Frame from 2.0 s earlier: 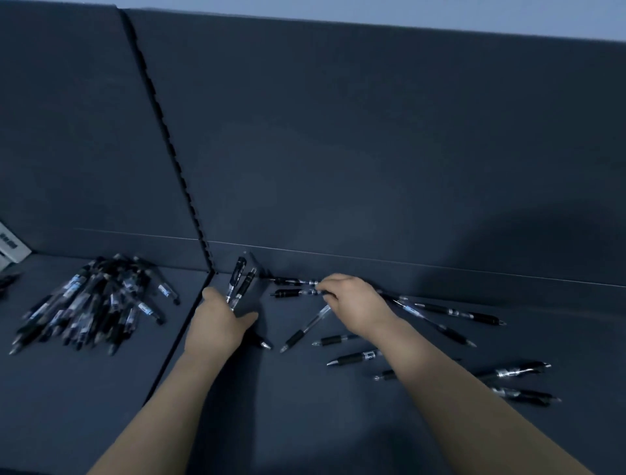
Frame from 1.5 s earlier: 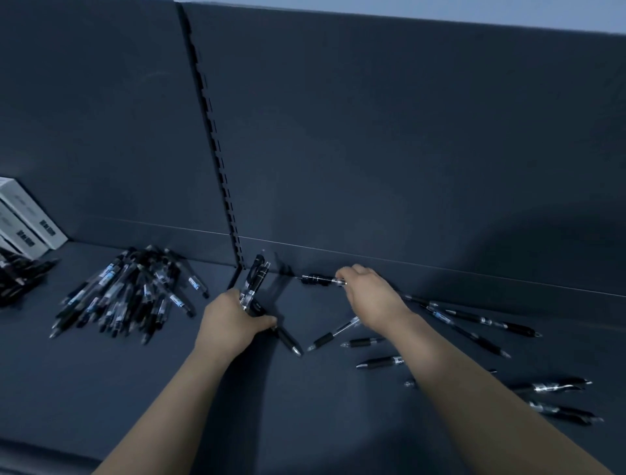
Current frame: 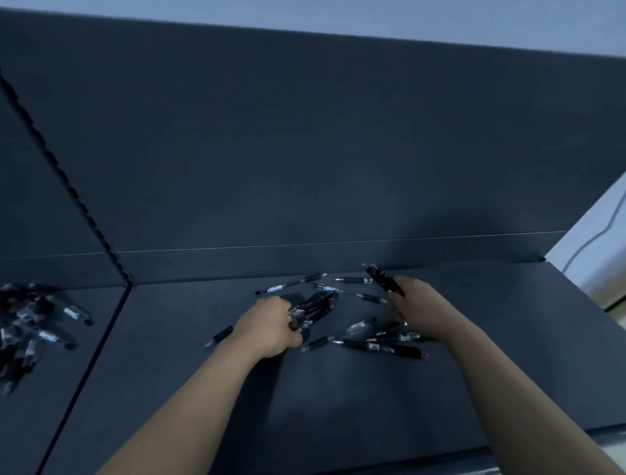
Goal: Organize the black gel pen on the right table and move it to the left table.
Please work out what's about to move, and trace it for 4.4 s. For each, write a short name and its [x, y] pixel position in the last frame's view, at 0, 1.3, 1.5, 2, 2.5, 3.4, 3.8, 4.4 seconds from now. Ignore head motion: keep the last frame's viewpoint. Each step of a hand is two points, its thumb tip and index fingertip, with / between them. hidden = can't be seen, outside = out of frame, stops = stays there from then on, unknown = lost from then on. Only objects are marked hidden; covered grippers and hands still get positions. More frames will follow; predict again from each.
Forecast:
bunch of black gel pens: [309, 309] [372, 316] [368, 322] [307, 297] [241, 299] [64, 368] outside outside
bunch of black gel pens: [387, 283] [435, 314] [431, 318] [409, 284] [367, 279] [210, 293] outside outside
left hand: [297, 338]/[286, 332] [371, 352]/[367, 341] [366, 358]/[355, 350] [313, 321]/[305, 330] [252, 317]/[250, 326] [73, 394]/[65, 407] outside outside
right hand: [393, 292]/[398, 304] [429, 339]/[445, 335] [431, 339]/[447, 336] [409, 301]/[416, 303] [383, 281]/[376, 279] [230, 303]/[233, 310] outside outside

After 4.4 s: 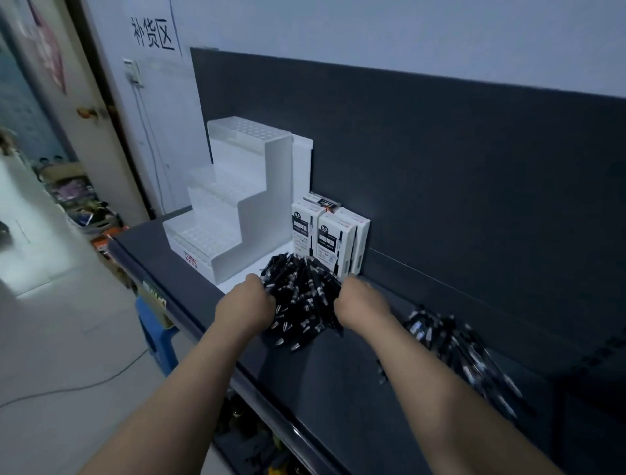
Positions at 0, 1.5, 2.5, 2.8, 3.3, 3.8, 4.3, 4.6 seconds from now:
left hand: [262, 290]/[257, 294] [314, 280]/[303, 256] outside outside outside outside outside outside
right hand: [347, 297]/[350, 284] [339, 292]/[366, 284] outside outside outside outside outside outside

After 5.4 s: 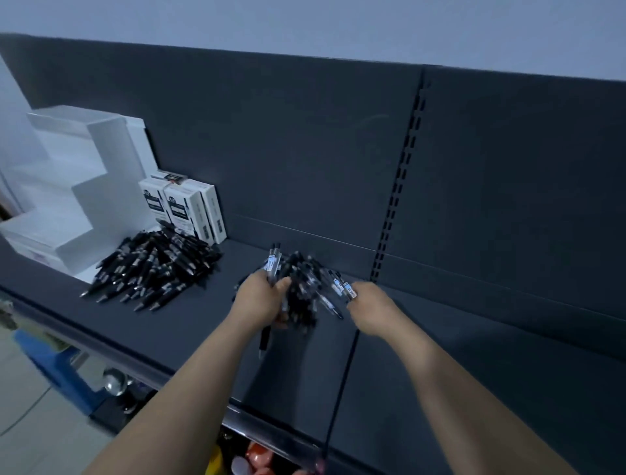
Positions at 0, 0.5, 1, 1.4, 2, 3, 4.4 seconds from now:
bunch of blue-labelled gel pens: [344, 289] [314, 272] hidden hidden hidden hidden hidden
bunch of black gel pens: hidden hidden hidden hidden hidden [133, 238] [151, 219]
left hand: [288, 276]/[280, 290] [282, 278]/[276, 274] [271, 275]/[266, 272] [173, 259]/[169, 244] [136, 258]/[137, 241] [136, 243]/[129, 252] [145, 227]/[135, 237]
right hand: [359, 305]/[354, 307] [332, 284]/[321, 286] [320, 272]/[319, 261] [242, 250]/[247, 237] [168, 256]/[181, 257] [201, 258]/[210, 255] [207, 266]/[204, 270]

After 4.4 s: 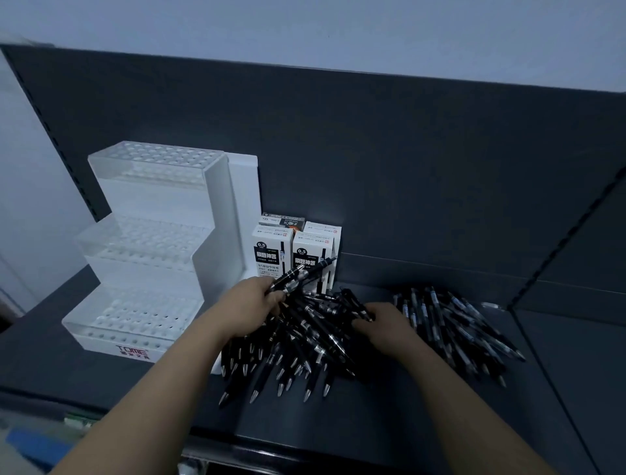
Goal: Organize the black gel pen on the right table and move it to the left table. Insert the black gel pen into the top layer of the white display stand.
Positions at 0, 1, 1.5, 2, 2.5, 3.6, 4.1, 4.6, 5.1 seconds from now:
bunch of black gel pens: [289, 279] [267, 287] [202, 268] [46, 220] [45, 208] [45, 205] [43, 201] [38, 197] [35, 193]
black gel pen: hidden hidden [292, 262] [141, 199] [84, 170] [62, 185] [48, 189] stops
black gel pen: hidden hidden [286, 264] [171, 189] [112, 164] [109, 179] [114, 175] [106, 192] [116, 199]
left hand: [282, 290]/[276, 305] [292, 294]/[289, 304] [223, 278]/[230, 282] [65, 225]/[77, 232] [61, 218]/[66, 221] [63, 217]/[67, 219] [61, 211]/[63, 213] [60, 208]/[57, 209] [60, 208]/[54, 205]
right hand: [355, 323]/[359, 330] [317, 333]/[314, 343] [282, 273]/[282, 288] [158, 190]/[166, 206] [106, 170]/[112, 187] [96, 178]/[110, 191] [113, 176]/[114, 175] [119, 192]/[119, 203] [133, 207]/[140, 220]

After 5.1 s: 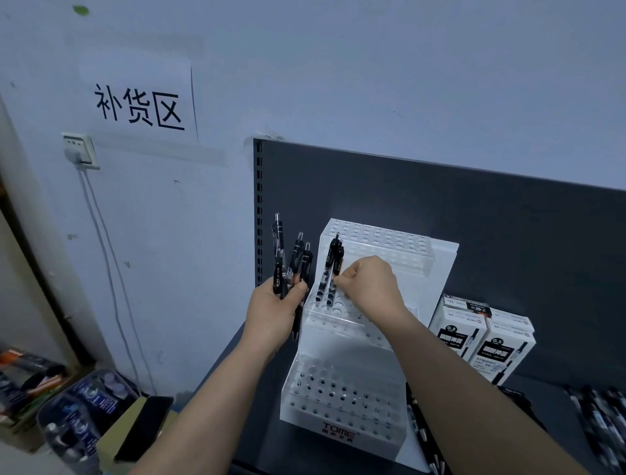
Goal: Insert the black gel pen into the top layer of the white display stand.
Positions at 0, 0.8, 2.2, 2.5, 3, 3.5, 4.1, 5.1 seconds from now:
bunch of black gel pens: [289, 267] [305, 246] [309, 249] [308, 250] [328, 269] [308, 267] [319, 271] [311, 273]
black gel pen: hidden [367, 253] [346, 276] stops
black gel pen: hidden hidden hidden hidden [348, 264] [371, 263] [357, 278] [356, 278]
left hand: [303, 282]/[304, 280] [322, 265]/[320, 259] [327, 274]/[322, 273] [327, 274]/[323, 273] [342, 277]/[349, 301] [315, 274]/[323, 279] [323, 278]/[329, 287] [308, 286]/[311, 293]
right hand: [345, 282]/[354, 295] [369, 231]/[377, 235] [345, 259]/[358, 275] [346, 262]/[357, 275] [345, 262]/[340, 264] [377, 246]/[380, 261] [357, 270]/[370, 278] [376, 259]/[376, 267]

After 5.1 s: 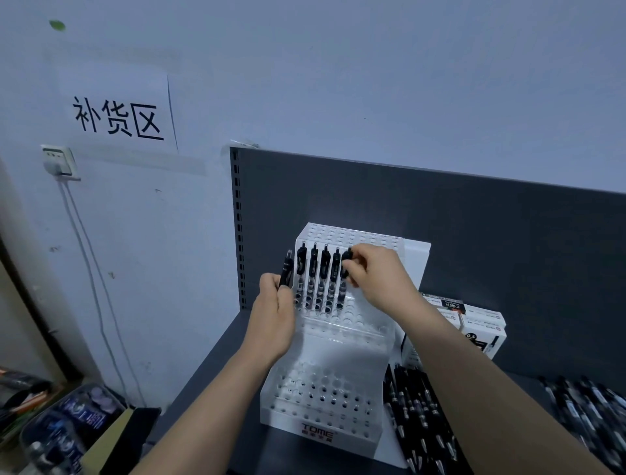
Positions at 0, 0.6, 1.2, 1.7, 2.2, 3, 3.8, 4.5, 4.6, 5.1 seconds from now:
black gel pen: hidden hidden [295, 278] [346, 273] [364, 263] [355, 283] stops
bunch of black gel pens: hidden hidden hidden hidden hidden hidden hidden [464, 398] [465, 396] [482, 394]
left hand: [283, 288]/[286, 295] [281, 281]/[283, 291] [295, 278]/[298, 285] [338, 284]/[347, 294] [314, 303]/[311, 304] [317, 301]/[313, 297] [447, 387]/[426, 389] [420, 394]/[407, 384] [420, 388]/[413, 384] [432, 385]/[424, 389]
right hand: [349, 260]/[349, 268] [345, 257]/[344, 262] [353, 262]/[356, 265] [356, 265]/[356, 268] [375, 249]/[377, 260] [372, 280]/[374, 293] [478, 400]/[491, 411] [461, 405]/[472, 397] [463, 406]/[472, 399] [478, 392]/[481, 403]

